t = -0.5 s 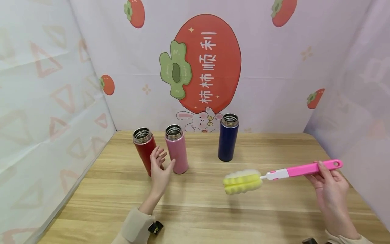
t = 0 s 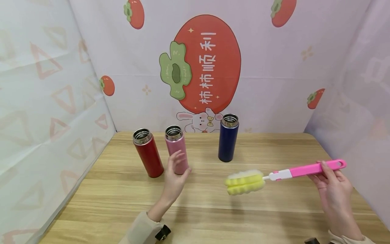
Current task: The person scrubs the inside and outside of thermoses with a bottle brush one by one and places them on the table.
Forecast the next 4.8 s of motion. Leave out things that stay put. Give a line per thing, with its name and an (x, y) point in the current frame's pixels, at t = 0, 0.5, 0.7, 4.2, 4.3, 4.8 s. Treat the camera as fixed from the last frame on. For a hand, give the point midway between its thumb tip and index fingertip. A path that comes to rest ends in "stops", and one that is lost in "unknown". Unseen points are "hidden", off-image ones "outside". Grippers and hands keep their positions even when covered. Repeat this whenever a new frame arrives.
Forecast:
blue thermos: (228, 139) (228, 139) (228, 139) (210, 180) stops
bottle brush with pink handle and yellow sponge: (286, 176) (290, 177) (290, 177) hidden hidden (268, 134)
left hand: (186, 160) (208, 154) (212, 150) (211, 176) stops

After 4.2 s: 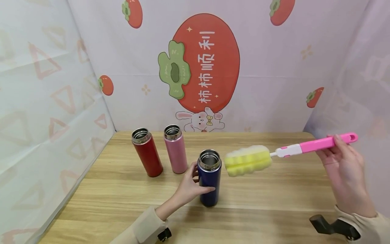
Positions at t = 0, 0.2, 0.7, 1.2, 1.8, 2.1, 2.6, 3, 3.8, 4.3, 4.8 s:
blue thermos: (209, 180) (209, 180) (208, 181) (207, 182) (208, 182) (208, 182) (208, 183) (208, 183) (208, 183) (207, 181) (196, 179)
bottle brush with pink handle and yellow sponge: hidden hidden (266, 133) (240, 115) (209, 117) (206, 122) (204, 132) (205, 138) (209, 158) (220, 163) (222, 167)
left hand: (210, 176) (208, 177) (208, 177) (207, 178) (207, 177) (207, 177) (207, 178) (207, 178) (209, 178) (210, 180) (200, 180)

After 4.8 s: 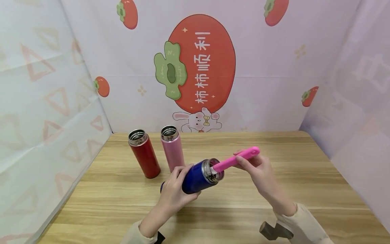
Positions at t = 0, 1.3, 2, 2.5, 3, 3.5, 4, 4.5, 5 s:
blue thermos: (193, 180) (180, 184) (188, 183) (181, 182) (177, 183) (177, 183) (191, 186) (190, 183) (183, 183)
bottle brush with pink handle and yellow sponge: (219, 167) (241, 167) (224, 173) (230, 169) (242, 166) (243, 164) (234, 168) (227, 171) (231, 168)
left hand: (197, 181) (188, 184) (196, 183) (190, 182) (187, 183) (188, 182) (200, 185) (200, 184) (193, 183)
right hand: (236, 157) (279, 154) (248, 167) (267, 158) (279, 152) (280, 150) unknown

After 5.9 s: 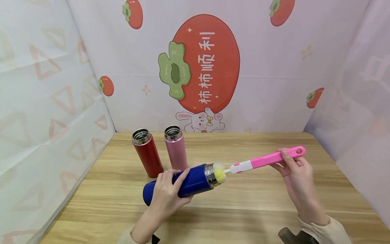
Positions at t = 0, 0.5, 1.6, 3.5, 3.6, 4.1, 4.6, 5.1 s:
blue thermos: (180, 184) (184, 184) (187, 184) (166, 185) (166, 186) (171, 188) (176, 189) (177, 188)
bottle brush with pink handle and yellow sponge: (247, 165) (241, 167) (235, 170) hidden (278, 163) (265, 160) (261, 154) (261, 155)
left hand: (192, 184) (195, 184) (197, 185) (177, 185) (175, 186) (180, 188) (185, 189) (187, 188)
right hand: (283, 152) (274, 155) (271, 160) unknown

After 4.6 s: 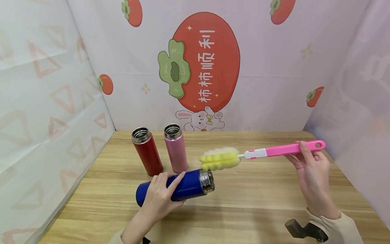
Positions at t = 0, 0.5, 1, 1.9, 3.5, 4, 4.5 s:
blue thermos: (175, 188) (177, 186) (174, 184) (176, 185) (181, 182) (188, 183) (194, 182)
bottle brush with pink handle and yellow sponge: (261, 153) (261, 154) (263, 165) (266, 168) (270, 164) (262, 152) (254, 140)
left hand: (185, 188) (186, 186) (184, 183) (183, 185) (180, 168) (181, 162) (187, 160)
right hand: (301, 143) (304, 146) (306, 150) (305, 152) (305, 147) unknown

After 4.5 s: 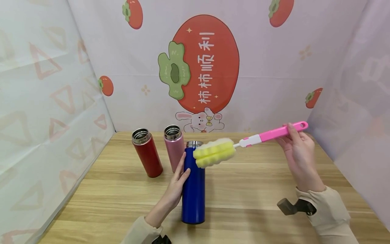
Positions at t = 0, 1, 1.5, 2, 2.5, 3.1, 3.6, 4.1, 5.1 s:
blue thermos: (194, 183) (194, 175) (194, 177) (194, 180) (194, 182) (196, 180) (198, 181) (197, 177) (199, 180)
bottle brush with pink handle and yellow sponge: (253, 140) (244, 163) (243, 176) (250, 146) (260, 136) (264, 136) hidden hidden hidden
left hand: (187, 161) (183, 154) unknown
right hand: (289, 126) (275, 141) (270, 147) (286, 133) (300, 127) (304, 126) unknown

